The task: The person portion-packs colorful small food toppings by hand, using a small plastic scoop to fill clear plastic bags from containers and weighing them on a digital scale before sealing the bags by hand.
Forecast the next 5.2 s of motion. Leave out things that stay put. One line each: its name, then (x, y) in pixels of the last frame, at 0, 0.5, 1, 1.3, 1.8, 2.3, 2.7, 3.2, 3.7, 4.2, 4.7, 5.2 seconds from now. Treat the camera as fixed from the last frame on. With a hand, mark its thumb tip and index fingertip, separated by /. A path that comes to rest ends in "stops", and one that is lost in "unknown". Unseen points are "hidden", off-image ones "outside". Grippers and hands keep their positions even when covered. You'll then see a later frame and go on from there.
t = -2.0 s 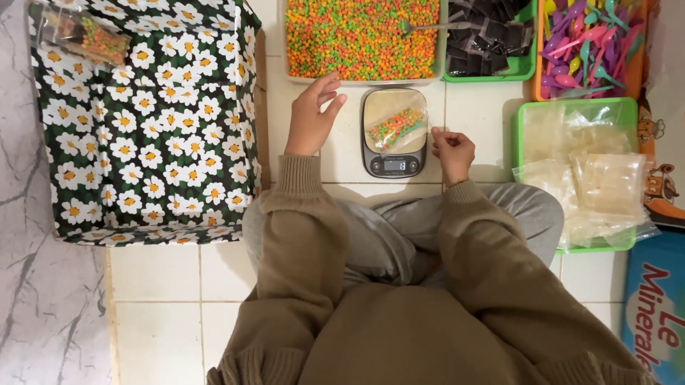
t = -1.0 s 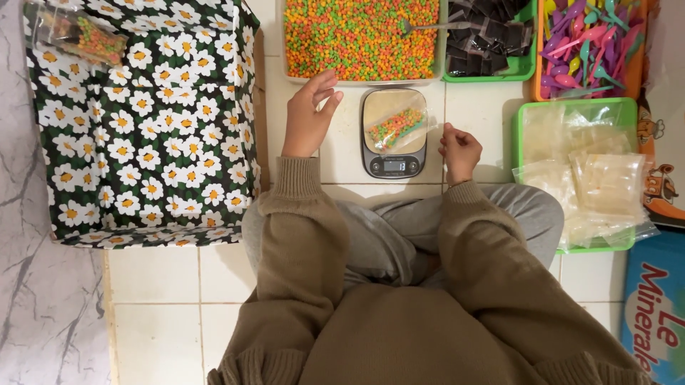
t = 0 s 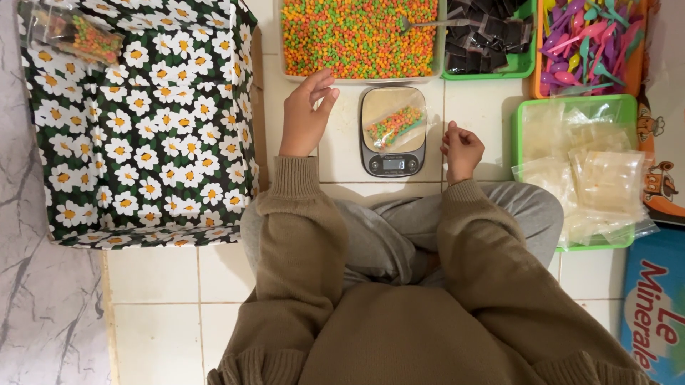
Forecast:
clear bag of colorful toppings: (395, 125) (395, 125) (395, 125) (393, 126) (416, 123) (411, 92) (415, 66) (417, 72) (411, 87) (410, 98) (406, 101) (398, 97)
small black sachet: hidden hidden hidden hidden hidden hidden (515, 24) (476, 38) (426, 73) (418, 91) (416, 98) (407, 90)
left hand: (336, 95)/(330, 73) (335, 93)/(330, 72) (347, 95)/(338, 73) (358, 111)/(353, 91) (430, 117)/(394, 69) (433, 111)/(403, 54) (437, 99)/(411, 40) (437, 101)/(414, 39) (443, 103)/(409, 41) (437, 105)/(417, 45) (417, 87)/(418, 76) (400, 73)/(404, 69)
right hand: (453, 124)/(450, 133) (451, 122)/(449, 131) (427, 124)/(432, 121) (424, 123)/(426, 118) (430, 122)/(428, 115) (520, 38)/(522, 30) (508, 32)/(523, 16) (481, 43)/(493, 37) (438, 69)/(438, 66) (429, 91)/(428, 92) (430, 97)/(440, 69) (421, 91)/(421, 80)

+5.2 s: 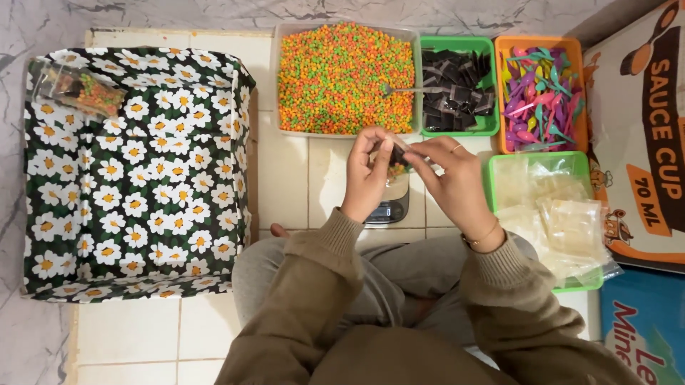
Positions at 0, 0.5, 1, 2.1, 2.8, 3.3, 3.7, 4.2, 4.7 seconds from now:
left hand: (389, 141)/(393, 138) (400, 146)/(402, 142) (392, 142)/(393, 137) (400, 149)/(398, 147) (408, 156)/(409, 146) (407, 158)/(406, 149) (406, 158)/(403, 149) (408, 161)/(402, 158) (408, 166)/(404, 143)
right hand: (408, 157)/(408, 147) (410, 153)/(410, 149) (408, 152)/(411, 144) (407, 150)/(407, 151) (413, 158)/(418, 151) (413, 161)/(419, 156) (413, 159)/(417, 157) (412, 162)/(417, 158) (422, 158)/(423, 151)

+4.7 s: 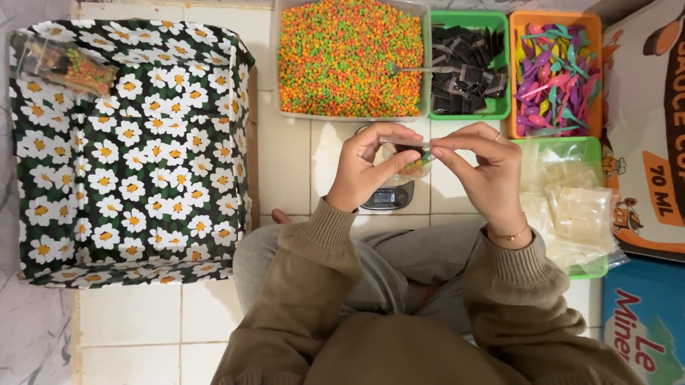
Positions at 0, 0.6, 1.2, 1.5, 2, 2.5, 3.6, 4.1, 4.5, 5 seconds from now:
clear bag of colorful toppings: (410, 158) (287, 123) (90, 69) (83, 70) (80, 54) stops
small black sachet: (408, 150) (273, 126) (78, 64) (62, 61) (43, 40) hidden hidden hidden hidden hidden
empty clear zip bag: hidden hidden hidden hidden hidden hidden (522, 232) (504, 238) (460, 214) (422, 208)
left hand: (419, 157)/(415, 132) (271, 124)/(273, 111) (68, 63)/(62, 51) (82, 68)/(31, 33) (97, 51)/(30, 50) (352, 212)/(345, 229) (496, 259)/(498, 241) (482, 254)/(481, 240) (465, 242)/(472, 223) (435, 228)/(446, 214)
right hand: (433, 149)/(434, 142) (386, 161)/(388, 125) (369, 209)/(364, 198) (368, 200)/(363, 190) (366, 188)/(362, 177) (561, 151)/(564, 144) (581, 215)/(585, 212) (534, 223)/(636, 232) (468, 243)/(473, 226) (437, 219)/(439, 208)

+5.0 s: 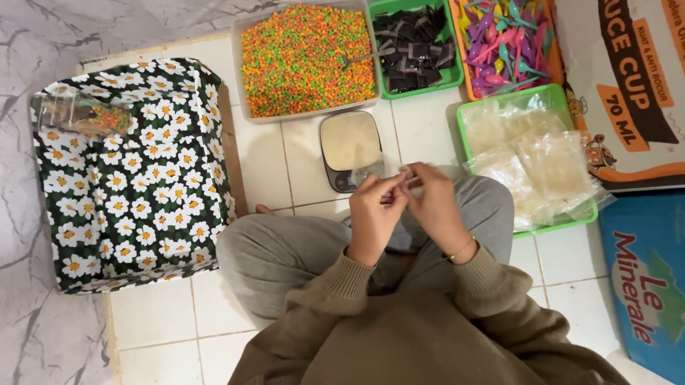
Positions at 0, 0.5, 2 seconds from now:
empty clear zip bag: (383, 174) (410, 185) (430, 105)
left hand: (398, 190)/(403, 173) (411, 217)/(417, 148) (448, 126)/(438, 75)
right hand: (401, 183)/(401, 172) (413, 181)/(408, 176) (514, 51)/(519, 51)

